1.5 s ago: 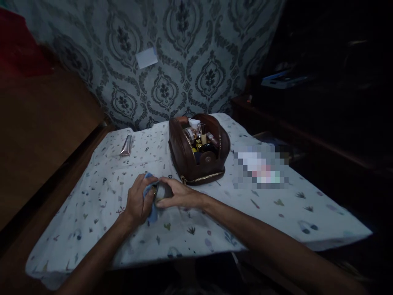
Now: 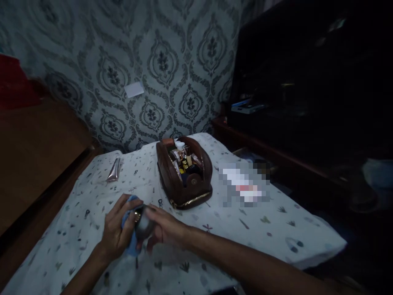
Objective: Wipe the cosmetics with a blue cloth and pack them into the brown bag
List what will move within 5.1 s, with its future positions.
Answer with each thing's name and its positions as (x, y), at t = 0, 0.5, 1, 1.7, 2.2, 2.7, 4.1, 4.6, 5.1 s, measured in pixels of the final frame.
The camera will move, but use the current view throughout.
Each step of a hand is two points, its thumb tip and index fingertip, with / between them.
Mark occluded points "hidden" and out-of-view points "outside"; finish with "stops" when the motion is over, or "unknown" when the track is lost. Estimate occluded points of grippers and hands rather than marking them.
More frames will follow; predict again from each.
blue cloth: (130, 225) (135, 223) (133, 221) (132, 200) (144, 188) (157, 175) (162, 166) (163, 165) (162, 159)
frosted jar with gold lid: (142, 223) (147, 216) (149, 215) (156, 200) (173, 183) (181, 171) (169, 141) (169, 141) (178, 144)
left hand: (132, 211)/(142, 204) (137, 198)/(147, 197) (139, 187)/(141, 205) (133, 190)/(144, 191) unknown
right hand: (145, 218)/(139, 215) (155, 204)/(140, 231) (144, 237)/(140, 212) (159, 208)/(149, 198) (172, 211)/(168, 177) (180, 184)/(180, 161) (175, 149)/(169, 144) (173, 149)/(170, 144) (179, 147)/(178, 142)

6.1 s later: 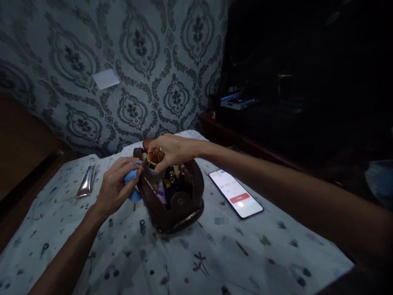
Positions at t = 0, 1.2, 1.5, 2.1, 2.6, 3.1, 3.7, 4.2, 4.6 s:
blue cloth: (131, 180) (134, 185) (134, 185) (121, 199) (89, 204) (79, 211) (71, 263) (77, 278) outside
frosted jar with gold lid: (155, 159) (163, 168) (165, 169) stops
metallic rose-silver cosmetic tube: (87, 181) (87, 181) (87, 181) (87, 181) (87, 181) (79, 187) (96, 260) (88, 269) outside
left hand: (140, 171)/(143, 171) (141, 178)/(149, 170) (140, 178)/(149, 170) (126, 180)/(132, 172) (91, 186)/(83, 185) (86, 192)/(82, 193) (57, 223)/(82, 210) (87, 225)/(87, 242) (64, 243)/(87, 233)
right hand: (156, 172)/(152, 164) (169, 176)/(160, 170) (172, 176)/(162, 172) (166, 176)/(164, 174) (115, 241)/(103, 252) (100, 230)/(108, 219) (104, 241)/(107, 245) (97, 274)/(111, 256) (87, 270)/(103, 267)

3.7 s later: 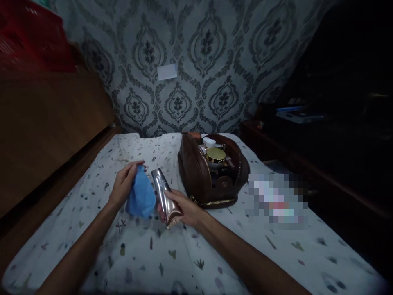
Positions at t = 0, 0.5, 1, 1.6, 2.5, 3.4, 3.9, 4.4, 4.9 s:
blue cloth: (141, 195) (146, 205) (137, 210) (136, 210) (144, 197) (148, 185) (134, 186) (156, 186) (153, 173)
metallic rose-silver cosmetic tube: (166, 197) (163, 200) (163, 212) (160, 208) (169, 215) (165, 199) (175, 193) (170, 213) (169, 206)
left hand: (140, 166)/(147, 166) (156, 175)/(150, 187) (147, 178)/(151, 181) (146, 176)/(140, 188) (156, 169)/(155, 178) (144, 164)/(152, 169) (132, 168)/(127, 178) (158, 165)/(160, 167) (164, 169)/(166, 175)
right hand: (164, 190)/(160, 196) (157, 209)/(164, 203) (160, 200)/(159, 206) (157, 211)/(155, 206) (158, 213)/(158, 208) (163, 196)/(159, 197) (170, 186)/(167, 188) (165, 195)/(159, 190) (169, 193)/(163, 190)

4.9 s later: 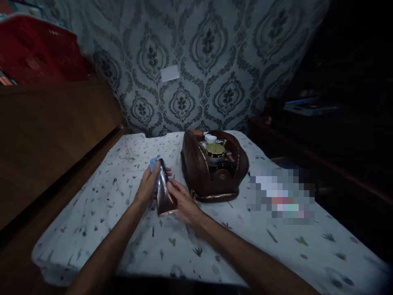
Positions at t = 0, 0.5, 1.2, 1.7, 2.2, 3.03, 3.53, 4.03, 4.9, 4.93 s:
blue cloth: (154, 166) (156, 173) (138, 194) (159, 184) (143, 183) (158, 188) (150, 185) (151, 194) (153, 210) (151, 210)
metallic rose-silver cosmetic tube: (164, 190) (158, 196) (157, 192) (148, 192) (153, 187) (143, 185) (150, 181) (147, 181) (152, 174) (152, 174)
left hand: (162, 161)/(167, 168) (164, 177)/(164, 186) (142, 197)/(136, 207) (155, 193)/(159, 182) (139, 193)/(146, 181) (151, 198)/(160, 186) (144, 194)/(152, 182) unknown
right hand: (167, 182)/(163, 181) (163, 185)/(165, 172) (172, 177)/(175, 177) (159, 193)/(163, 186) (161, 191)/(166, 185) (164, 187)/(168, 186) (161, 188)/(156, 188) (161, 192)/(153, 189) (152, 201)/(160, 193) (152, 202)/(159, 193)

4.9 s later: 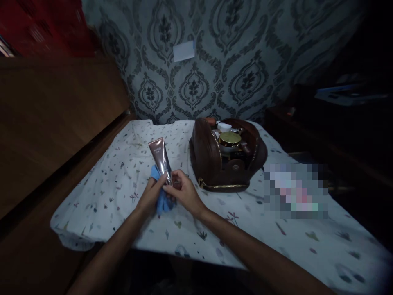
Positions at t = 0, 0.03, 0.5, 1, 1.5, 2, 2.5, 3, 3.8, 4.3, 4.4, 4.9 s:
blue cloth: (161, 194) (159, 194) (155, 188) (149, 183) (149, 185) (162, 172) (156, 173) (148, 180) (160, 177) (173, 181) (175, 176) (196, 137)
metallic rose-silver cosmetic tube: (161, 160) (161, 160) (173, 170) (177, 169) (173, 169) (163, 178) (162, 177) (158, 180) (167, 185) (181, 166) (184, 163) (210, 120)
left hand: (168, 173)/(168, 180) (168, 173)/(167, 179) (166, 178)/(164, 188) (163, 184)/(161, 194) (163, 186)/(162, 194) (156, 180)/(162, 174) (152, 182)/(156, 173) (154, 185)/(145, 187) (163, 189)/(162, 179) (191, 158)/(172, 170) (192, 150)/(176, 165) (210, 124)/(197, 128)
right hand: (161, 186)/(168, 179) (160, 187)/(168, 179) (172, 172)/(173, 172) (174, 171)/(178, 171) (168, 179)/(170, 173) (161, 188)/(163, 184) (166, 180)/(170, 174) (165, 185)/(162, 172) (166, 183)/(173, 178) (180, 167)/(178, 155) (183, 167)/(182, 150) (243, 143)/(234, 133)

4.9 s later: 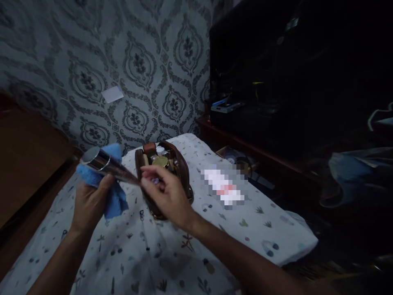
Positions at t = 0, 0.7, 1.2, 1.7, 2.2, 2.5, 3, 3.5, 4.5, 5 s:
blue cloth: (108, 185) (143, 176) (139, 178) (152, 166) (162, 167) (159, 166) (130, 170) (129, 182) (129, 189) (135, 199)
metallic rose-silver cosmetic tube: (112, 168) (157, 167) (158, 169) (189, 157) (211, 165) (202, 165) (175, 167) (152, 165) (153, 162) (154, 166)
left hand: (114, 171)/(113, 173) (137, 178)/(147, 162) (139, 178)/(147, 165) (145, 168)/(155, 156) (160, 172)/(170, 158) (158, 168)/(167, 160) (132, 160)/(136, 153) (131, 173)/(135, 165) (130, 179)/(134, 172) (137, 185)/(136, 177)
right hand: (141, 181)/(138, 171) (158, 175)/(154, 164) (152, 176)/(154, 168) (190, 154)/(195, 152) (219, 161)/(233, 149) (211, 167)/(228, 159) (179, 174)/(188, 160) (157, 175)/(150, 174) (155, 179)/(148, 180) (167, 174)/(161, 168)

